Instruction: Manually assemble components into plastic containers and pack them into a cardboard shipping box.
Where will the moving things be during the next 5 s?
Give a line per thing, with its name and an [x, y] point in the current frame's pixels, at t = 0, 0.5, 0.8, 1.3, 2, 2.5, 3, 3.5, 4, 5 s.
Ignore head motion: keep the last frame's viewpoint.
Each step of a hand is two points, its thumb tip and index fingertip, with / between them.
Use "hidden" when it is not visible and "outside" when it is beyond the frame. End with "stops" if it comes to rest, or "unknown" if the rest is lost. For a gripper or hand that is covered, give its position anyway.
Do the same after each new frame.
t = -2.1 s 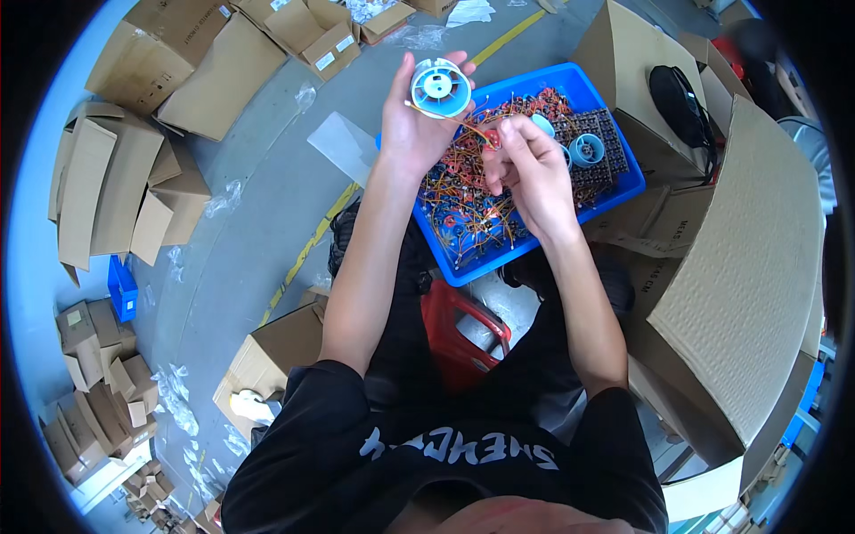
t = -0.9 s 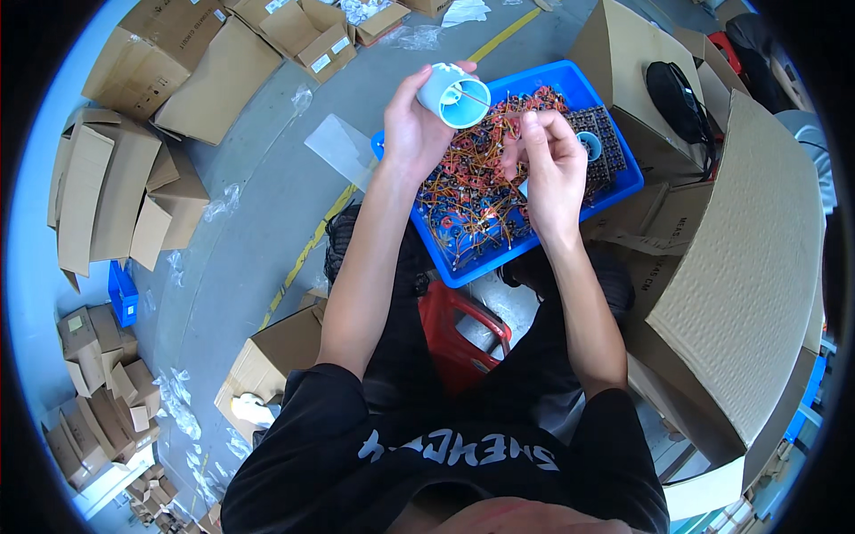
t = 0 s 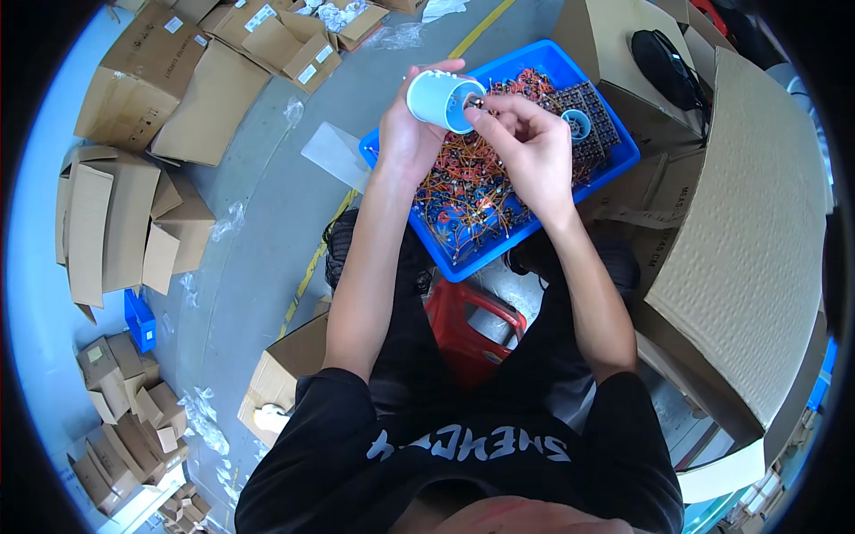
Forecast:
light blue plastic cup: [445, 101] [457, 107] [455, 107] [456, 108] [454, 113] [478, 119] [495, 101] [489, 100] [480, 103] [477, 124]
small component with orange wire: [474, 103] [470, 108] [468, 109] [472, 111] [466, 117] [480, 122] [492, 104] [484, 100] hidden hidden
left hand: [410, 67]/[457, 63] [426, 71]/[473, 74] [425, 76]/[469, 75] [415, 74]/[468, 71] [422, 83]/[468, 79] [437, 74]/[487, 86] [494, 105]/[485, 83] [478, 91]/[483, 83] [483, 105]/[470, 83] [456, 82]/[466, 84]
right hand: [480, 117]/[479, 110] [467, 122]/[483, 120] [469, 124]/[483, 104] [471, 126]/[480, 109] [464, 131]/[480, 117] [471, 134]/[486, 92] [486, 110]/[507, 86] [492, 116]/[492, 84] [483, 121]/[491, 80] [491, 135]/[479, 95]

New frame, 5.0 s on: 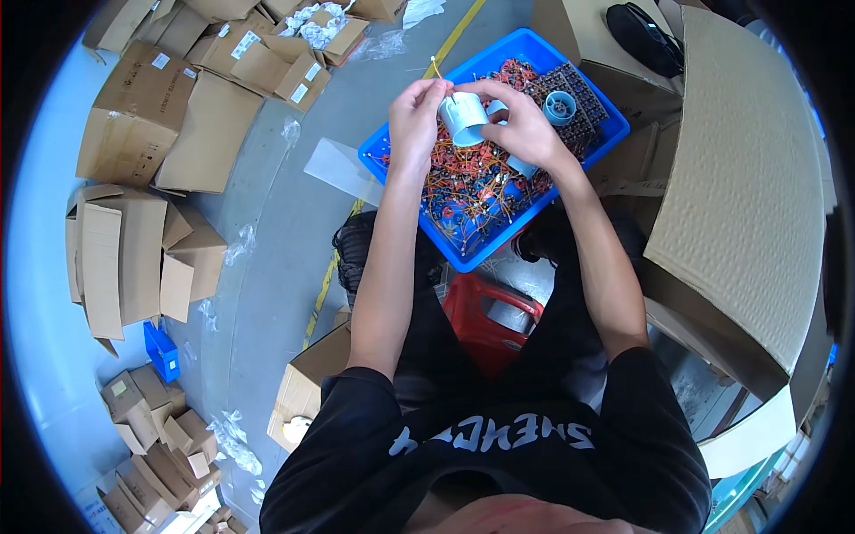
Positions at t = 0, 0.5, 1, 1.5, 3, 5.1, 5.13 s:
light blue plastic cup: [464, 117] [500, 91] [581, 77] [596, 107] stops
light blue plastic cup: hidden hidden hidden hidden [580, 334] [420, 93] [421, 93]
left hand: [439, 81]/[449, 83] [491, 100]/[492, 86] [499, 157]/[491, 145] [479, 150]/[474, 140] [474, 116]/[480, 122] [387, 76]/[431, 64] [387, 77]/[430, 64]
right hand: [479, 127]/[462, 91] [502, 109]/[509, 72] [587, 69]/[596, 76] [594, 100]/[601, 107] [584, 380]/[597, 381] [478, 104]/[483, 72] [477, 104]/[482, 73]

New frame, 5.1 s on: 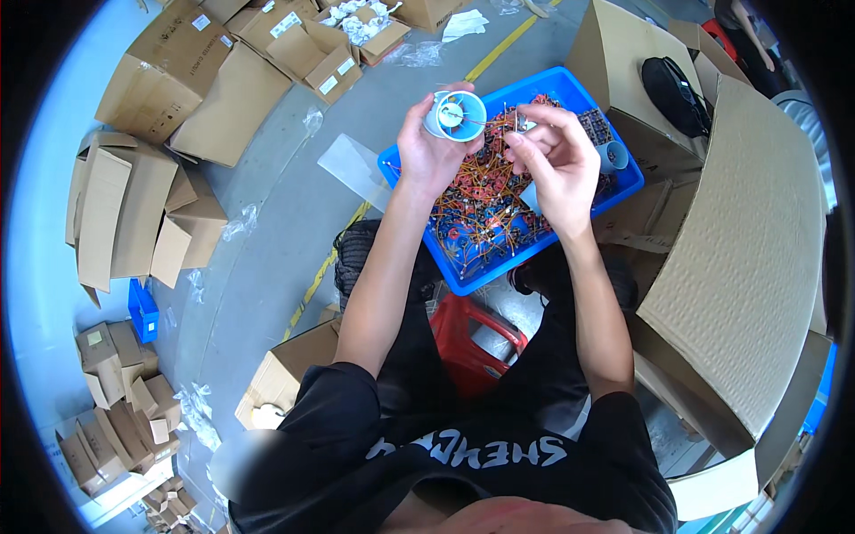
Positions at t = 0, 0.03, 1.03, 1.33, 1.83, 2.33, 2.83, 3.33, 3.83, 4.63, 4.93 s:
light blue plastic cup: [456, 116] [456, 117] [455, 117] [460, 120] [471, 118] [477, 125] [475, 127] [471, 126] [463, 128] [498, 122] [507, 133]
small component with orange wire: [518, 123] [517, 122] [511, 125] [511, 124] [506, 119] [494, 126] [492, 133] [488, 129] [463, 128] hidden hidden
left hand: [427, 94]/[470, 89] [427, 94]/[470, 89] [405, 88]/[465, 89] [415, 90]/[472, 94] [433, 91]/[485, 100] [450, 98]/[499, 90] [451, 102]/[493, 89] [444, 103]/[485, 90] [439, 103]/[481, 94] [510, 132]/[491, 105] [502, 125]/[496, 106]
right hand: [511, 139]/[521, 110] [510, 140]/[521, 110] [503, 143]/[513, 114] [506, 141]/[512, 112] [498, 136]/[509, 113] [493, 138]/[507, 122] [489, 140]/[500, 132] [485, 139]/[499, 128] [489, 141]/[505, 121] [499, 129]/[519, 108] [504, 139]/[518, 111]

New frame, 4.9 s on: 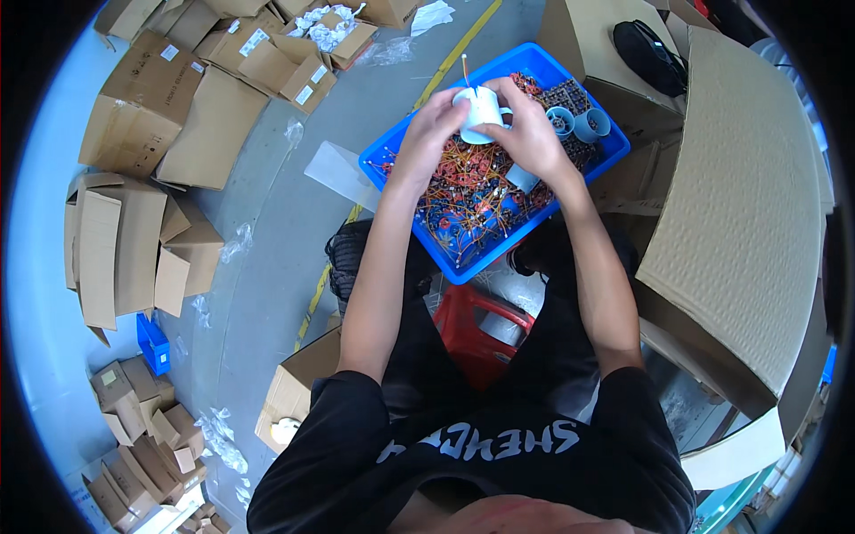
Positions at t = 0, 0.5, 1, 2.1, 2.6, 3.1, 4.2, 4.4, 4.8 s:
light blue plastic cup: [478, 115] [479, 130] [477, 127] [514, 121] [589, 108] [483, 486] hidden hidden hidden
light blue plastic cup: [522, 178] [522, 178] [522, 178] [522, 178] [520, 174] [518, 172] [704, 513] [732, 522] [697, 509]
left hand: [472, 108]/[464, 90] [461, 101]/[460, 99] [457, 103]/[458, 103] [498, 127]/[503, 107] [520, 182]/[545, 163] [520, 172]/[524, 144] outside/[764, 295] [722, 508]/[769, 479] outside/[733, 523]
right hand: [477, 121]/[487, 92] [483, 144]/[477, 109] [479, 141]/[473, 106] [516, 115]/[504, 91] [591, 101]/[588, 88] [460, 462]/[462, 430] [744, 502]/[747, 494] unknown

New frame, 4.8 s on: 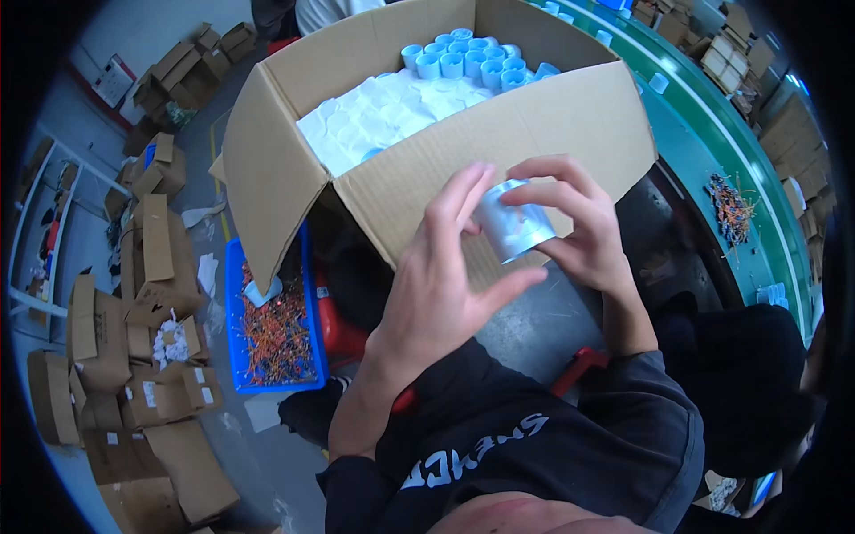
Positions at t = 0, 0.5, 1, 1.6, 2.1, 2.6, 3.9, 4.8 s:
light blue plastic cup: [514, 222] [673, 126] hidden hidden hidden hidden hidden hidden
light blue plastic cup: hidden hidden hidden hidden [252, 310] [251, 377] hidden hidden
light blue plastic cup: hidden hidden hidden [271, 262] [257, 291] hidden [362, 272] [672, 153]
left hand: [530, 273]/[470, 171] [257, 413]/[256, 409] [257, 363]/[256, 360] [287, 267]/[261, 257] [276, 303]/[250, 295] [291, 377]/[268, 371] [395, 290]/[336, 302] [267, 316]/[263, 311]
right hand: [531, 226]/[520, 172] [664, 116]/[676, 134] [669, 129]/[667, 136] [560, 280]/[560, 280] [391, 330]/[388, 319] [316, 396]/[283, 349] [445, 353]/[456, 251] [664, 152]/[680, 141]

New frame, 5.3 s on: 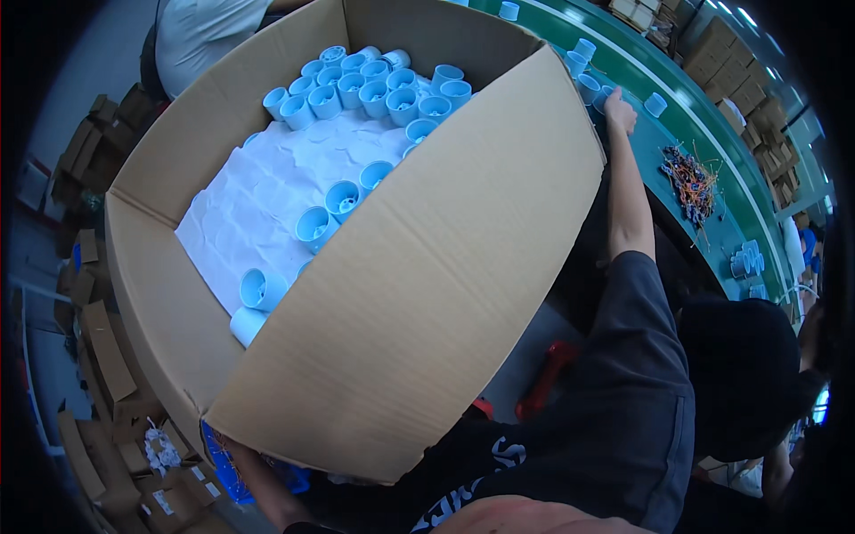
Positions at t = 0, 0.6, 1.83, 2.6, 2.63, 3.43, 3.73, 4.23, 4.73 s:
light blue plastic cup: hidden [190, 398] [616, 117] [611, 112] [611, 112] [611, 112] [611, 112] [598, 78] [564, 49]
light blue plastic cup: [192, 421] [192, 421] hidden outside [526, 5] [583, 104] [570, 85] [571, 82] [540, 59]
left hand: [429, 426]/[431, 408] [186, 401]/[187, 404] [164, 445]/[157, 441] [516, 43]/outside [513, 62]/outside [292, 423]/[225, 364] [149, 476]/[125, 446] [231, 510]/[226, 508] outside
right hand: [614, 83]/[620, 107] [644, 159]/[648, 155] [610, 104]/[603, 119] [638, 113]/[630, 123] [638, 114]/[629, 122] [585, 97]/[586, 114] [555, 85]/[570, 101] [553, 90]/[591, 60] [520, 67]/[551, 41]

